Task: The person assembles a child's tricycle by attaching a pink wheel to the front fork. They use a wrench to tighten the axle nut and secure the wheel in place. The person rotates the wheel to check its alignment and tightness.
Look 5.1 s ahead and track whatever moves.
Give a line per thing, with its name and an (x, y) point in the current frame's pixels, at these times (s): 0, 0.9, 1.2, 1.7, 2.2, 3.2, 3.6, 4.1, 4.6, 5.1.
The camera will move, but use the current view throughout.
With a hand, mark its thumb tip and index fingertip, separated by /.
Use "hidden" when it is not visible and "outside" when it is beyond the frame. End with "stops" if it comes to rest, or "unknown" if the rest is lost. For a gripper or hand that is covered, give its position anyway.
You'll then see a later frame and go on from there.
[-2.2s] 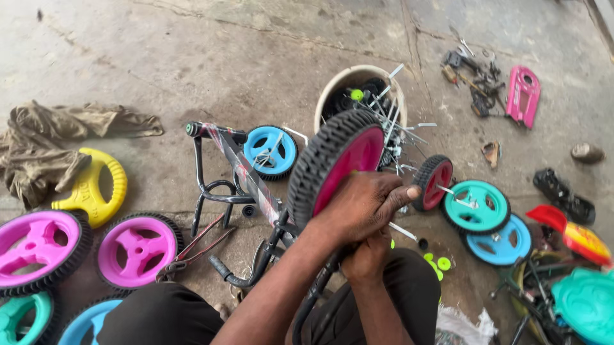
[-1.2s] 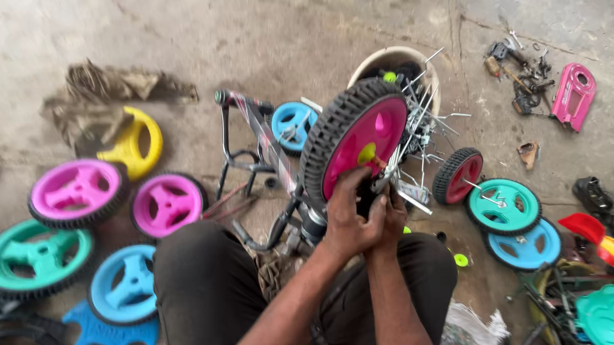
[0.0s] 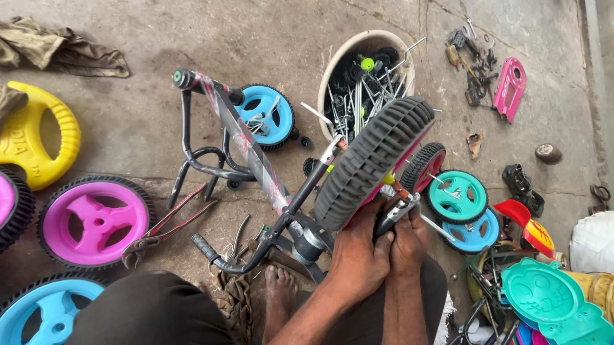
pink wheel with black tire and crank axle: (374, 163) (324, 163) (305, 156) (299, 151) (306, 146) (362, 115) (317, 155) (310, 159) (308, 159) (312, 164)
black tricycle frame with fork and handlebar: (281, 203) (244, 168) (227, 133) (213, 165) (265, 248) (242, 204) (210, 223) (181, 204) (172, 192) (172, 198)
left hand: (388, 237)/(382, 199) (359, 246)/(346, 193) (349, 238)/(335, 191) (337, 232)/(325, 188) (349, 229)/(338, 186) (335, 182)/(344, 163) (301, 222)/(319, 201) (283, 232)/(285, 220) (270, 200)/(278, 197) (276, 203)/(285, 205)
right hand: (399, 210)/(396, 188) (373, 212)/(361, 199) (363, 203)/(339, 191) (343, 194)/(328, 194) (344, 200)/(332, 184) (378, 173)/(376, 171) (337, 206)/(331, 197) (311, 209)/(300, 191) (313, 210)/(302, 192) (319, 210)/(305, 193)

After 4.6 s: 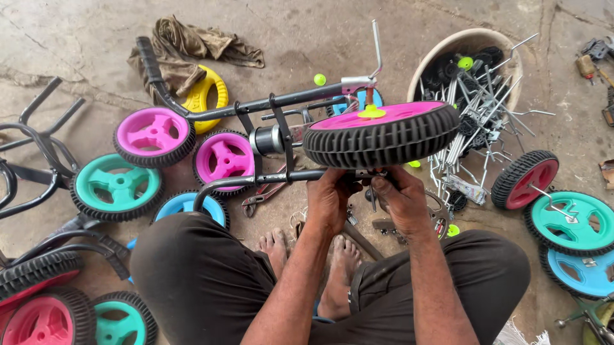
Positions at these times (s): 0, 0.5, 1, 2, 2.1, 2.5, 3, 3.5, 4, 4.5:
pink wheel with black tire and crank axle: (381, 134) (382, 137) (384, 139) (383, 120) (384, 123) (383, 120) (376, 134) (377, 129) (380, 128) (384, 129)
black tricycle frame with fork and handlebar: (271, 140) (269, 142) (270, 146) (281, 127) (282, 131) (277, 127) (277, 132) (271, 131) (272, 126) (279, 126)
left hand: (341, 164)/(348, 164) (346, 168)/(353, 171) (344, 168)/(350, 166) (350, 185)/(351, 155) (356, 182)/(355, 155) (363, 174)/(352, 156) (362, 175)/(351, 162) (357, 177)/(350, 161) (361, 178)/(355, 159) (360, 175)/(369, 157)
right hand: (376, 180)/(371, 166) (378, 173)/(371, 161) (378, 172)/(369, 172) (379, 166)/(367, 170) (380, 166)/(367, 169) (376, 167)/(365, 168) (380, 157)/(358, 166) (311, 197)/(313, 201) (271, 224)/(275, 224) (271, 218)/(273, 216)

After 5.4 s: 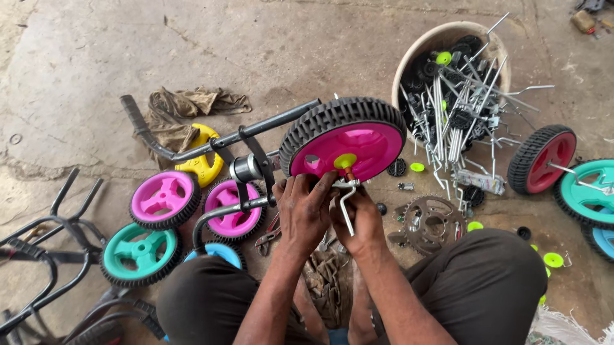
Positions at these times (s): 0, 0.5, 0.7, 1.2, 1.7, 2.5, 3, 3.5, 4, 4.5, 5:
pink wheel with black tire and crank axle: (342, 144) (344, 143) (345, 144) (342, 145) (346, 149) (344, 132) (312, 137) (313, 143) (296, 147) (206, 158) (205, 161)
black tricycle frame with fork and handlebar: (248, 168) (249, 169) (247, 169) (249, 171) (252, 175) (260, 222) (317, 204) (312, 208) (315, 204) (285, 184) (270, 187)
left hand: (334, 190)/(336, 171) (337, 190)/(334, 173) (338, 192)/(334, 173) (338, 194)/(333, 175) (339, 197)/(333, 178) (328, 178)/(316, 163) (288, 164)/(295, 154) (279, 166)/(291, 153) (261, 170)/(272, 158) (168, 195)/(183, 173) (171, 193)/(178, 176)
right hand: (350, 191)/(346, 183) (347, 194)/(343, 186) (345, 192)/(342, 184) (346, 189)/(342, 187) (345, 189)/(338, 195) (335, 165)/(328, 164) (454, 147)/(443, 160) (396, 137)/(366, 151) (329, 134)/(335, 147) (256, 150)/(247, 142) (251, 151)/(249, 142)

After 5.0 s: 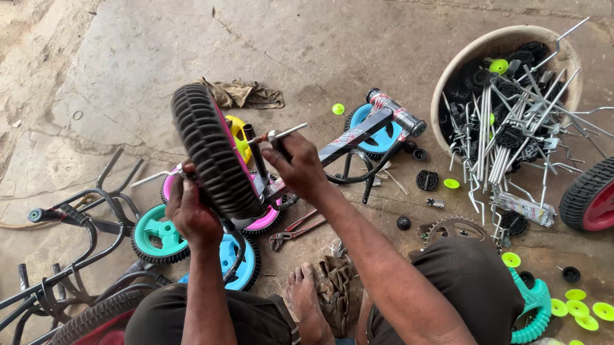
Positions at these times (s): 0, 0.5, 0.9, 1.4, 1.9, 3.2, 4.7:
pink wheel with black tire and crank axle: (217, 153) (203, 175) (210, 178) (235, 179) (228, 180) (219, 187) (234, 179)
black tricycle frame with fork and handlebar: (278, 187) (260, 196) (268, 207) (276, 199) (276, 201) (273, 209) (283, 198)
left hand: (180, 182)/(192, 165) (163, 183)/(183, 179) (178, 190)/(191, 195) (190, 190)/(211, 195) (183, 191)/(204, 192) (194, 195)/(208, 191) (182, 211)/(218, 195)
right hand: (263, 149)/(264, 138) (253, 162)/(246, 156) (261, 159)/(243, 152) (271, 168)/(272, 158) (262, 172)/(254, 153) (257, 190)/(240, 180) (260, 155)/(255, 137)

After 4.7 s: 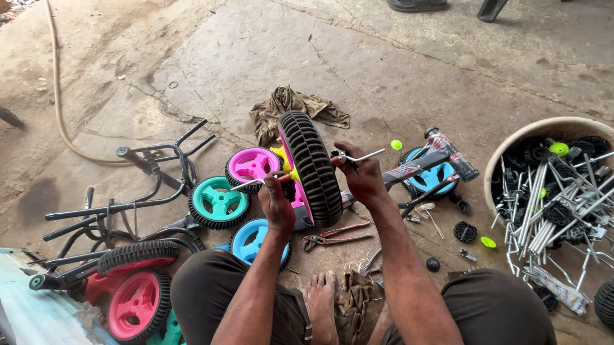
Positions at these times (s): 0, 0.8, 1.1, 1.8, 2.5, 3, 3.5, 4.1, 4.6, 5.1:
pink wheel with black tire and crank axle: (310, 170) (311, 167) (311, 167) (322, 183) (352, 174) (356, 177) (351, 180) stops
black tricycle frame with fork and handlebar: (343, 199) (351, 198) (345, 200) (377, 182) (376, 230) (385, 231) (385, 235) (381, 238) (377, 238) (368, 238)
left hand: (266, 178)/(290, 179) (274, 179)/(296, 187) (278, 184)/(300, 190) (291, 203)/(309, 210) (317, 167)/(335, 184) (316, 174)/(336, 189) (310, 177)/(329, 189) (313, 186)/(333, 192) (319, 186)/(334, 189) (308, 186)/(326, 187)
right hand: (337, 159)/(338, 144) (338, 155)/(334, 150) (338, 157)/(338, 154) (334, 176)/(339, 168) (381, 176)/(378, 173) (389, 178)/(386, 175) (385, 181)/(376, 179) (388, 184)/(384, 180) (382, 182)/(377, 180) (408, 194)/(402, 197)

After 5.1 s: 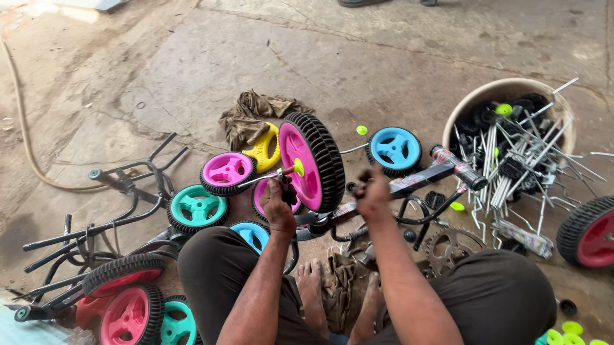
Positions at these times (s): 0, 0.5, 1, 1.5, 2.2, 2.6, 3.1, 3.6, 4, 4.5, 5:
pink wheel with black tire and crank axle: (311, 163) (325, 131) (332, 133) (332, 134) (336, 136) (339, 91) (339, 88) (330, 99) (342, 86) (322, 77) (297, 89)
black tricycle frame with fork and handlebar: (336, 215) (343, 197) (360, 191) (354, 192) (353, 195) (309, 179) (340, 172) (328, 204) (301, 148) (283, 151) (300, 203)
left hand: (269, 177)/(288, 175) (291, 153)/(299, 154) (297, 159)/(299, 150) (298, 162)/(303, 153) (303, 160)/(311, 155) (302, 132)/(308, 129) (334, 136)/(338, 128) (339, 148)/(343, 142) (347, 131)/(347, 123) (322, 129)/(322, 121) (306, 140)/(311, 137)
right hand: (371, 167)/(366, 170) (381, 183)/(375, 178) (314, 172)/(313, 168) (311, 167)/(315, 167) (309, 160)/(315, 169) (312, 134)/(319, 142) (353, 128)/(350, 132) (357, 137)/(356, 138) (373, 129)/(372, 127) (344, 125)/(341, 123) (364, 206)/(360, 204)

